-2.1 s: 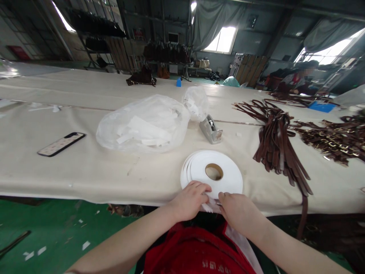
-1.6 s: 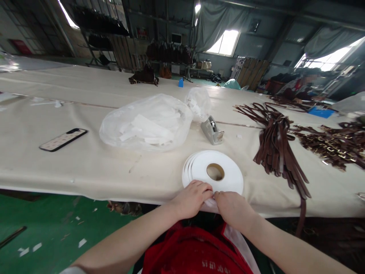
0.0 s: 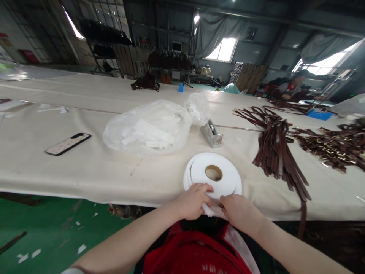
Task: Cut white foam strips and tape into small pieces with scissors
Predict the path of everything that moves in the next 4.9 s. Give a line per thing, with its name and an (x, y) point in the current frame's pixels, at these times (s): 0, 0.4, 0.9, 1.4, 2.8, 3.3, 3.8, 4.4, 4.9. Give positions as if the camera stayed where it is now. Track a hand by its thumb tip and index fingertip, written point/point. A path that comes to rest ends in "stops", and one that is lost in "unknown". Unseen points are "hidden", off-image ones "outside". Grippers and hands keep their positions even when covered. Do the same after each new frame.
white foam tape roll: (213, 174) (214, 174) (213, 174) (213, 174) (213, 174) (214, 174) (216, 174) (220, 182) (220, 181)
small scissors with red ribbon: (220, 205) (227, 201) (223, 200) (220, 200) (219, 201) (224, 209) (226, 200) (221, 207) (222, 210)
left hand: (205, 210)/(211, 210) (205, 211)/(210, 209) (206, 211)/(210, 209) (207, 207)/(217, 200) (206, 204)/(212, 203) (206, 203)/(215, 199) (207, 203)/(215, 199) (211, 211)/(215, 206) (210, 211)/(216, 209)
right hand: (226, 207)/(225, 209) (230, 202)/(231, 201) (224, 198)/(221, 199) (224, 200)/(221, 198) (225, 201)/(220, 198) (229, 210)/(227, 208) (230, 202)/(229, 199) (227, 209)/(222, 206) (228, 211)/(224, 209)

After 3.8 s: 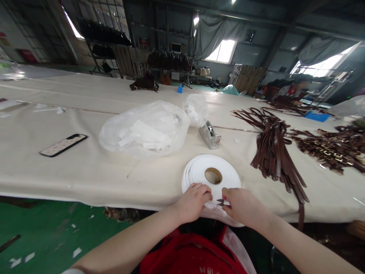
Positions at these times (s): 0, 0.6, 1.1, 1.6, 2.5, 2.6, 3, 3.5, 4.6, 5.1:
white foam tape roll: (213, 177) (217, 184) (217, 184) (217, 183) (219, 183) (219, 183) (218, 183) (218, 183) (216, 179) (216, 180)
small scissors with red ribbon: (223, 202) (219, 210) (220, 213) (215, 208) (224, 213) (223, 213) (221, 213) (216, 210) (215, 206) (250, 178)
left hand: (204, 206)/(212, 202) (208, 214)/(212, 209) (207, 214)/(213, 212) (207, 215)/(213, 210) (204, 213)/(211, 210) (205, 214)/(212, 210) (205, 214)/(211, 210) (204, 213)/(210, 211) (202, 211)/(209, 207) (197, 210)/(203, 207)
right hand: (227, 205)/(226, 201) (223, 212)/(219, 209) (225, 214)/(221, 212) (225, 210)/(217, 210) (230, 215)/(228, 212) (229, 215)/(227, 212) (227, 214)/(223, 210) (221, 210)/(219, 210) (220, 205)/(218, 204) (250, 179)/(253, 179)

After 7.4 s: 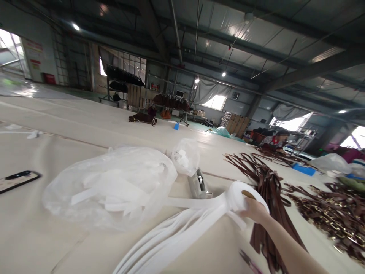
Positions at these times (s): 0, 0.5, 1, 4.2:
bundle of white foam strips: hidden hidden (144, 252) (216, 208)
right hand: (241, 212)/(243, 202) (236, 200)/(241, 198) (193, 224)/(189, 208) (205, 223)/(203, 197)

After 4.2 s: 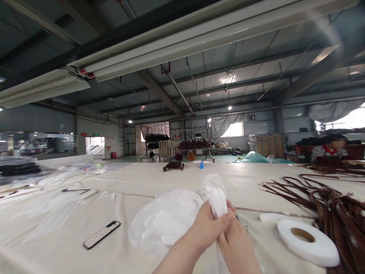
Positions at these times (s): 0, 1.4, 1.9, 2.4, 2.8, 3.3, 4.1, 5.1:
bundle of white foam strips: (217, 207) (155, 265) outside outside outside outside outside outside
bundle of white foam strips: hidden hidden (267, 202) (213, 252) (227, 261) stops
left hand: (236, 219)/(233, 207) (163, 224)/(162, 230) unknown

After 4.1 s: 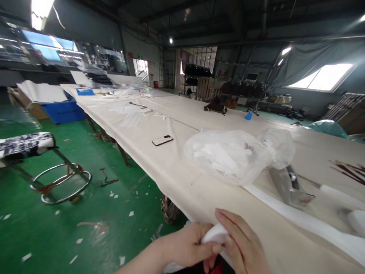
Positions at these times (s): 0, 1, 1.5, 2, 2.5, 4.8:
bundle of white foam strips: (214, 236) (209, 201) (222, 195) (212, 202) (217, 185) (234, 196)
left hand: (221, 249)/(213, 262) (169, 245)/(175, 234) (213, 212)/(215, 222) (198, 212)/(199, 222) (201, 192)/(198, 201) (237, 199)/(228, 206)
right hand: (227, 237)/(218, 216) (256, 170)/(250, 167) (246, 168)/(240, 166) (248, 170)/(244, 170) (248, 157)/(244, 158) outside

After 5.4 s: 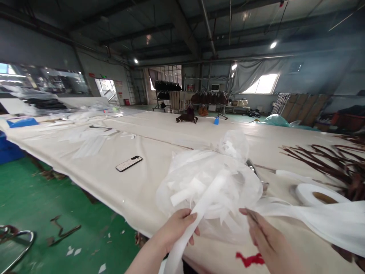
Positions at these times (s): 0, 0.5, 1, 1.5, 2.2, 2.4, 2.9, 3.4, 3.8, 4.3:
small scissors with red ribbon: (254, 219) (210, 225) (208, 226) (206, 225) (206, 227) (205, 224) (208, 223) (207, 224) (204, 219) (204, 218)
left hand: (199, 214)/(198, 222) (196, 213)/(197, 223) (198, 214)/(196, 225) (200, 215)/(196, 230) (199, 220)/(197, 232) (201, 220)/(198, 232) (200, 213)/(198, 225) (201, 216)/(198, 225) (204, 217)/(201, 227) (200, 211)/(193, 232)
right hand: (253, 225)/(246, 217) (209, 233)/(209, 245) (208, 223)/(204, 238) (206, 219)/(201, 236) (207, 223)/(202, 241) (207, 220)/(203, 237) (208, 218)/(203, 233) (207, 219)/(203, 234) (206, 215)/(202, 230) (205, 214)/(208, 235)

